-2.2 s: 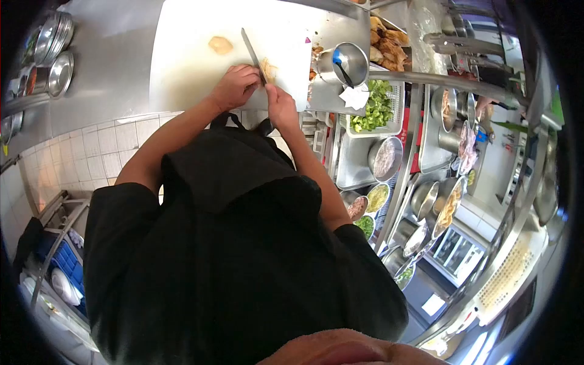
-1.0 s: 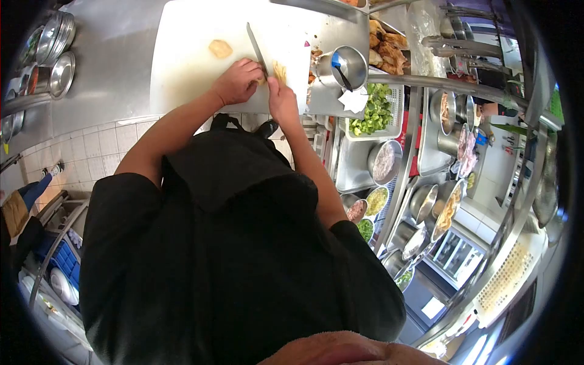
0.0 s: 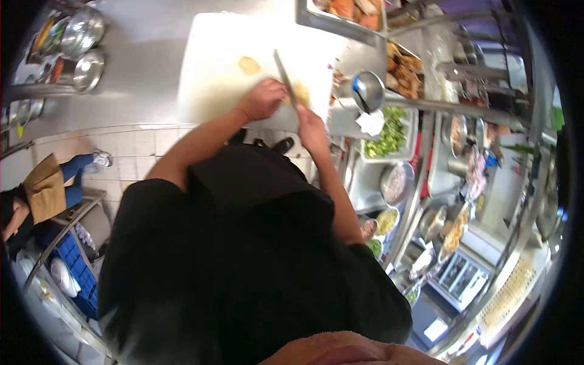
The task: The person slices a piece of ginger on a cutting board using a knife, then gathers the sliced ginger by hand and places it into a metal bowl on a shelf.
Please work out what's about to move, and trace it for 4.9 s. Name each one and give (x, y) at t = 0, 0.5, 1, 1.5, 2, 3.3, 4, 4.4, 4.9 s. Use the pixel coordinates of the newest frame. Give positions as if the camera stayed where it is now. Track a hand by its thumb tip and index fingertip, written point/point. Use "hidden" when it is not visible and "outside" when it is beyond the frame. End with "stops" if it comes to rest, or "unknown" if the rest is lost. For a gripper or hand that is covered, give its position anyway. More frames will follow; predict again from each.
kitchen knife: (286, 79) (283, 81) (280, 73) (283, 81) (280, 76) (280, 87) (275, 75) (273, 73) (272, 71)
right hand: (301, 106)/(298, 115) (297, 109)/(294, 113) (291, 100)/(292, 106) (296, 109)/(294, 119) (295, 99)/(293, 107) (295, 115)/(293, 122) (286, 102)/(287, 109) (286, 97)/(286, 108) (285, 96)/(284, 103)

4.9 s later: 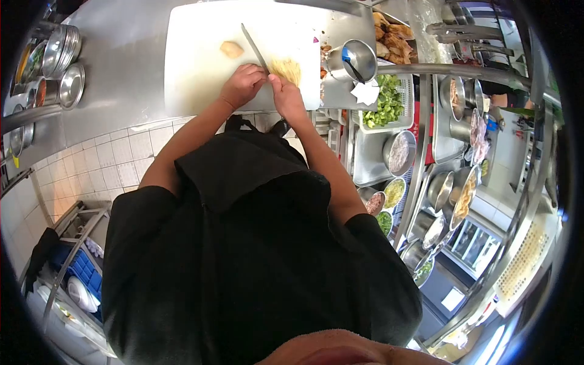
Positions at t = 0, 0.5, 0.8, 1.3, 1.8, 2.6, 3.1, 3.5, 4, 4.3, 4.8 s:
kitchen knife: (256, 51) (262, 62) (262, 59) (260, 57) (264, 67) (262, 61) (263, 68) (270, 76) (275, 94) (309, 120) (276, 81)
peeled ginger chunk: (231, 49) (231, 49) (231, 49) (231, 49) (231, 49) (231, 49) (231, 49) (231, 49) (231, 49) (231, 49) (244, 68)
left hand: (262, 80)/(263, 80) (262, 80)/(262, 79) (263, 80)/(262, 79) (264, 79)/(262, 79) (263, 79)/(263, 78) (263, 80)/(263, 79) (226, 59)/(227, 53) (270, 86)/(267, 84) (280, 68)/(276, 63) (216, 51)/(214, 38) (247, 79)/(240, 62)
right hand: (273, 74)/(274, 82) (277, 87)/(278, 98) (277, 83)/(278, 92) (274, 82)/(275, 93) (281, 93)/(278, 102) (276, 86)/(278, 96) (278, 92)/(275, 102) (278, 103)/(289, 105) (281, 119)/(291, 120) (302, 134)/(312, 123) (280, 118)/(277, 111)

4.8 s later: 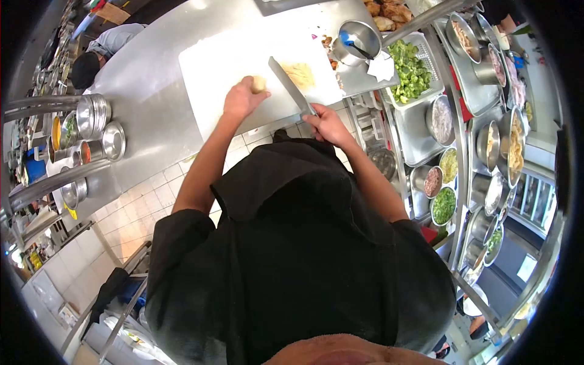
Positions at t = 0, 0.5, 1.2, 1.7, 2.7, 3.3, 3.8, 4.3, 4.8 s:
kitchen knife: (289, 86) (278, 79) (291, 93) (277, 79) (265, 80) (279, 104) (282, 84) (279, 78) (273, 74)
peeled ginger chunk: (258, 84) (269, 89) (269, 87) (270, 88) (246, 93) (239, 92) stops
left hand: (265, 93)/(253, 80) (267, 94)/(269, 83) (283, 47)/(277, 45) (269, 91)/(269, 83) (250, 98)/(245, 88) (274, 77)/(272, 77) (278, 91)/(277, 86) stops
right hand: (304, 118)/(301, 113) (295, 101)/(299, 100) (301, 114)/(307, 108) (296, 95)/(297, 107) (285, 99)/(289, 98) (289, 115)/(293, 110) (303, 102)/(306, 104) (300, 93)/(305, 105) (292, 90)/(298, 99)

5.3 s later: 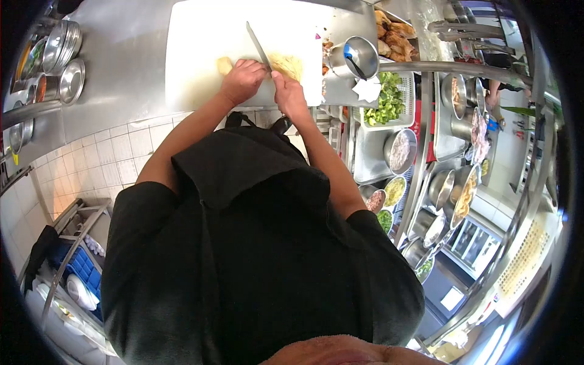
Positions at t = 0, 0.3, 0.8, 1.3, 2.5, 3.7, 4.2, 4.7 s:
kitchen knife: (260, 49) (259, 50) (260, 50) (258, 51) (259, 64) (265, 78) (272, 81) (272, 80)
peeled ginger chunk: (224, 65) (224, 65) (224, 65) (224, 65) (224, 65) (234, 71) (251, 83) (255, 72)
left hand: (262, 77)/(263, 75) (261, 77)/(262, 75) (260, 78)/(262, 77) (260, 80)/(262, 79) (238, 81)/(236, 79) (230, 77)/(235, 63) (249, 73)/(252, 62) (260, 73)/(252, 65)
right hand: (276, 74)/(276, 86) (273, 74)/(277, 87) (273, 71)/(274, 84) (272, 74)/(274, 89) (277, 87)/(279, 92) (279, 102)/(274, 111) (283, 107)/(279, 116) (274, 109)/(275, 113)

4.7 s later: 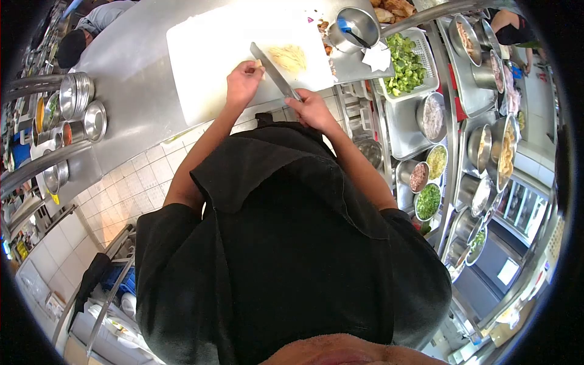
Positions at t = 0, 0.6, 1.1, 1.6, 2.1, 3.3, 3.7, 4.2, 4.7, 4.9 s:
kitchen knife: (276, 73) (272, 74) (267, 71) (272, 78) (273, 78) (264, 68) (261, 64) (271, 77) (269, 74) (268, 73)
right hand: (285, 99)/(288, 103) (285, 104)/(289, 95) (286, 92)/(288, 92) (297, 97)/(297, 102) (296, 98)/(295, 102) (287, 86)/(285, 93) (281, 82)/(280, 89) (294, 98)/(294, 101) (290, 90)/(289, 95) (291, 90)/(289, 95)

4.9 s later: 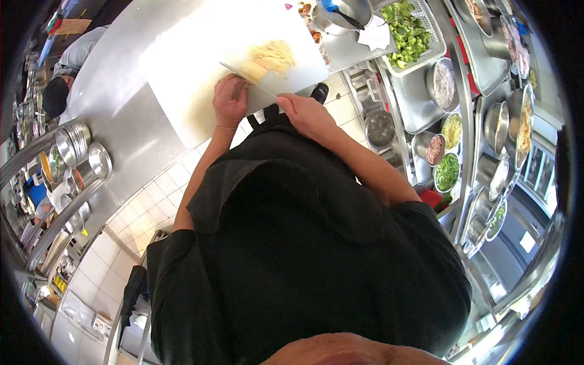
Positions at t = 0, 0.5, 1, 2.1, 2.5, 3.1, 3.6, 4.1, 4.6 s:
kitchen knife: (252, 83) (258, 91) (257, 90) (241, 80) (252, 90) (247, 83) (240, 75) (251, 90) (250, 88)
right hand: (280, 99)/(280, 101) (289, 110)/(290, 113) (285, 108)/(287, 108) (269, 97)/(274, 100) (282, 110)/(288, 110) (275, 101)/(278, 103) (265, 92)/(270, 95) (279, 110)/(285, 109) (278, 108)/(283, 106)

